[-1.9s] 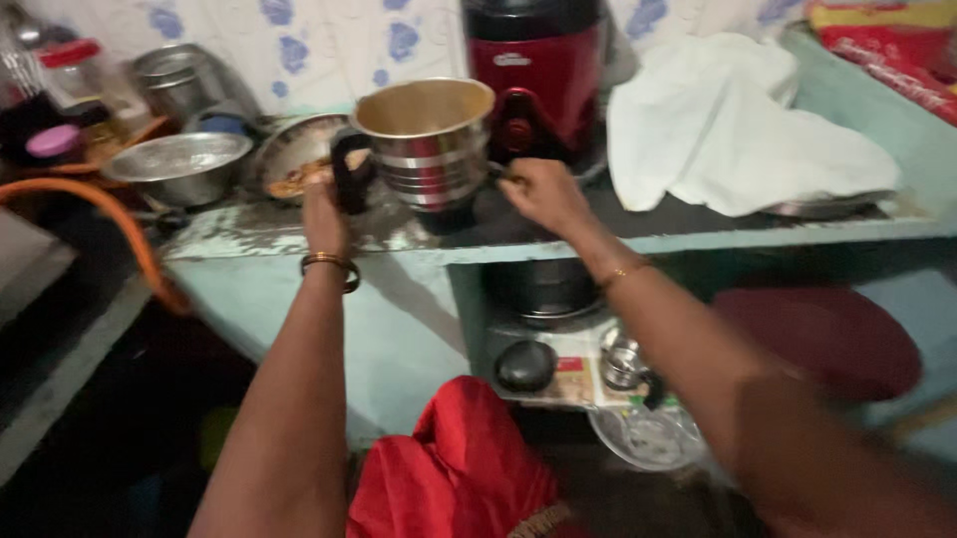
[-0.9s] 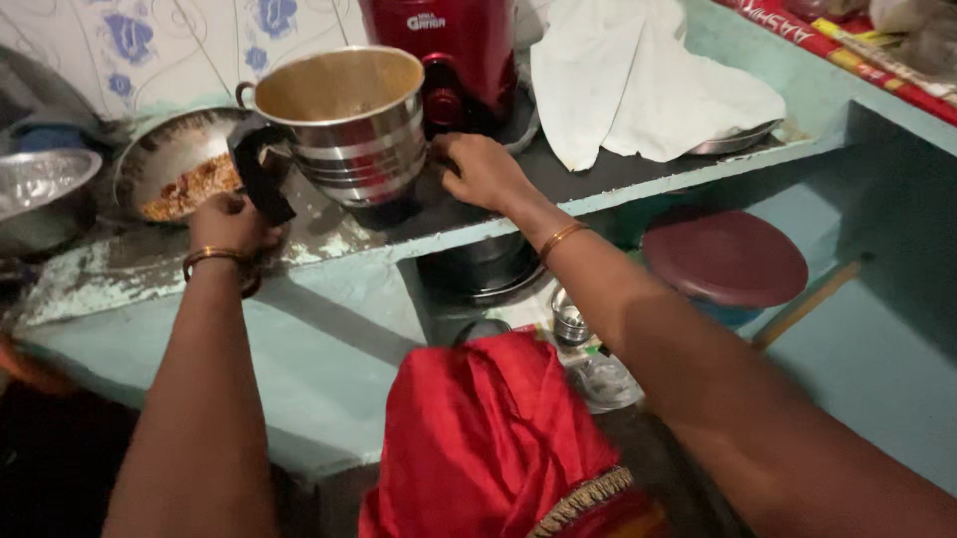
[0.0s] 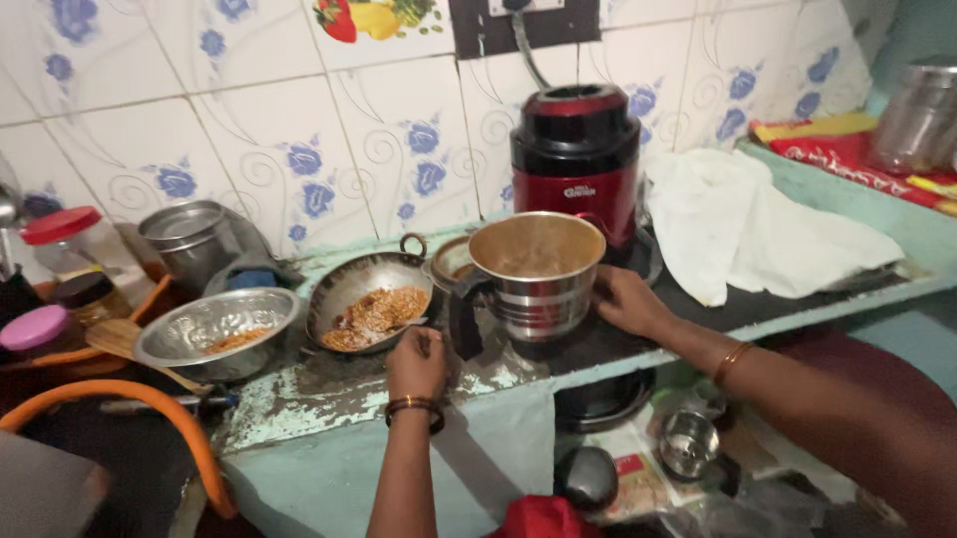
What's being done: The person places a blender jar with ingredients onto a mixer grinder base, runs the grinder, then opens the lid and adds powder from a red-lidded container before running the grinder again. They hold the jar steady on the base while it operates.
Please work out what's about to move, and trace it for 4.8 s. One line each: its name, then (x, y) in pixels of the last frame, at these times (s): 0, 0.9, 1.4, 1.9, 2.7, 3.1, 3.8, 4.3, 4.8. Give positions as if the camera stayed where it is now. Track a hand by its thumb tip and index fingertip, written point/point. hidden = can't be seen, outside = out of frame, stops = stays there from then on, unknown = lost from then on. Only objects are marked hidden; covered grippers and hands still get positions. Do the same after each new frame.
steel blender jar with black handle: (535, 278) (547, 274) (540, 276) (548, 285) (577, 298) (596, 289) (658, 264) (599, 289) (556, 288)
clear domed lid with black top: (453, 262) (450, 256) (482, 170) (553, 212) (548, 234) (534, 230) (548, 236) (535, 234) (520, 232)
left hand: (435, 333)/(431, 336) (436, 275)/(425, 282) (457, 178)/(448, 174) (503, 274)/(512, 259) (502, 205)/(492, 198) (464, 239)/(460, 242) (472, 248)/(470, 262) (463, 248)/(466, 271) (455, 249)/(455, 265)
right hand: (596, 300)/(580, 281) (582, 294)/(573, 265) (578, 293)/(571, 269) (580, 299)/(568, 279) (571, 172)/(543, 166) (569, 181)/(536, 182) (589, 184)/(558, 179) (581, 188)/(545, 180) (552, 182)/(525, 180)

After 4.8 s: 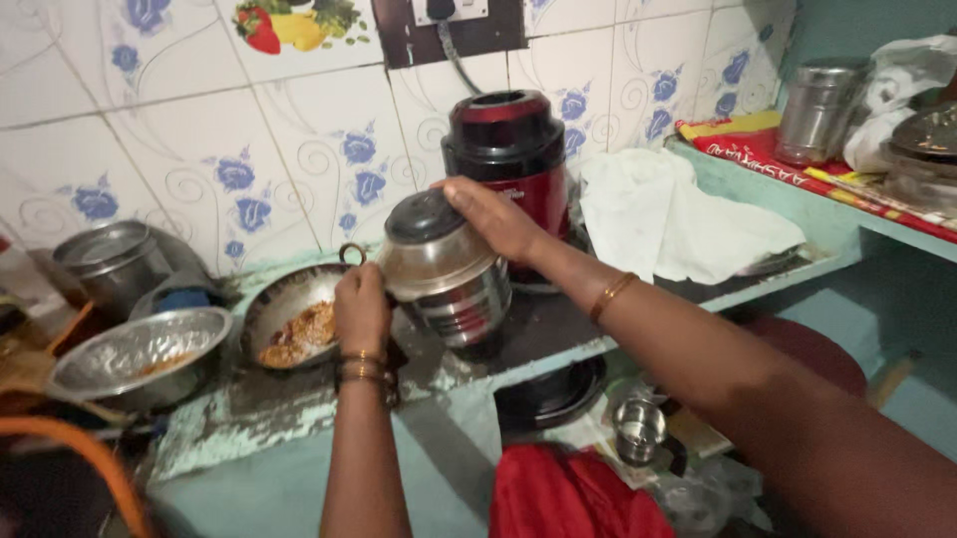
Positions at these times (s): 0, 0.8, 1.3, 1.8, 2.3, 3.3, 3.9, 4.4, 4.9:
steel blender jar with black handle: (456, 299) (463, 299) (481, 80) (491, 27) (494, 27) (489, 25) (497, 38) stops
clear domed lid with black top: (434, 242) (454, 236) outside outside outside outside outside outside outside
left hand: (369, 262)/(373, 278) (376, 287)/(387, 302) (405, 47)/(403, 70) outside/(438, 28) (460, 7)/(453, 33) (580, 41)/(516, 12) (459, 71)/(418, 63) (509, 93)/(444, 58) (477, 103)/(460, 82)
right hand: (453, 192)/(432, 191) (509, 258)/(490, 200) (543, 62)/outside outside outside (532, 20)/(530, 16) (558, 46)/(546, 21) (545, 42)/(534, 14) (561, 52)/(570, 12)

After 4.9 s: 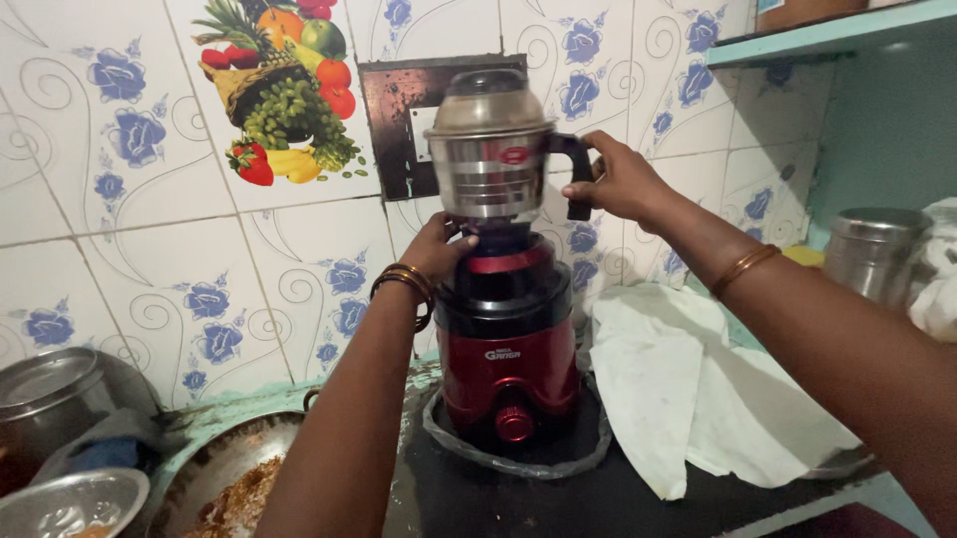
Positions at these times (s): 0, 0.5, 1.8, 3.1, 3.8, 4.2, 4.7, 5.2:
clear domed lid with black top: (487, 105) (484, 108) (483, 108) (475, 108) (481, 112) (465, 109) stops
left hand: (474, 239)/(457, 214) (449, 231)/(448, 222) (432, 215)/(415, 171) (420, 193)/(403, 154) (470, 89)/(466, 75) (441, 104)/(433, 88) (436, 121)/(430, 103) (439, 123)/(433, 108)
right hand: (569, 195)/(579, 153) (532, 204)/(563, 161) (531, 119)/(536, 83) (501, 139)/(524, 130) (464, 74)/(459, 76) (466, 72)/(471, 62) (469, 74)/(473, 75) (472, 75)/(475, 79)

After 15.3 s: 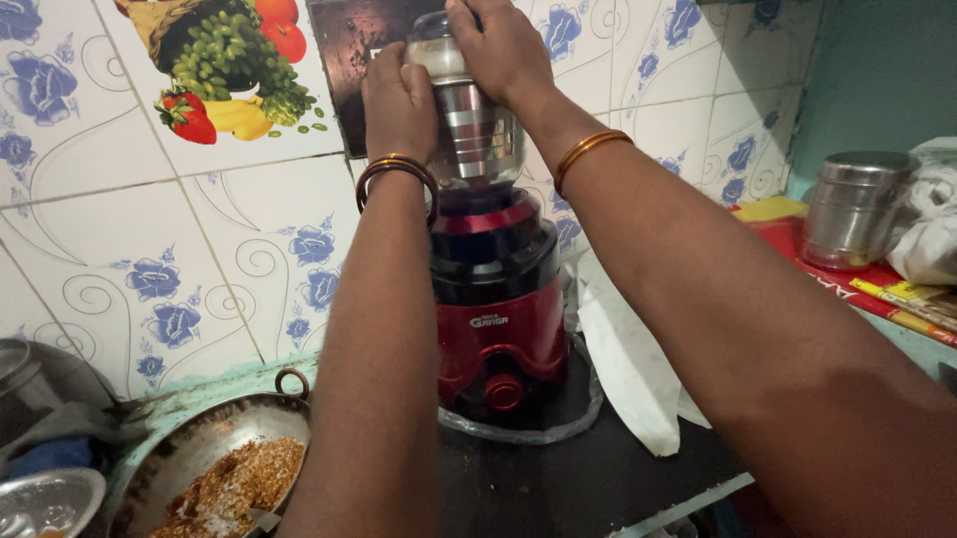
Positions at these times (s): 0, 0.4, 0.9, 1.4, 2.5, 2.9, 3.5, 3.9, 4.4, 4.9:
clear domed lid with black top: (441, 48) (440, 46) (440, 48) (441, 48) (467, 64) (462, 52) (462, 53) (465, 53) (469, 61) (453, 62)
right hand: (453, 6)/(456, 12) (454, 2)/(456, 11) (454, 6)/(455, 13) (451, 4)/(455, 11) (480, 418)/(523, 409) (476, 398)/(520, 409) (477, 391)/(518, 407) (485, 380)/(510, 432) (531, 23)/(541, 47) (453, 10)/(463, 20)

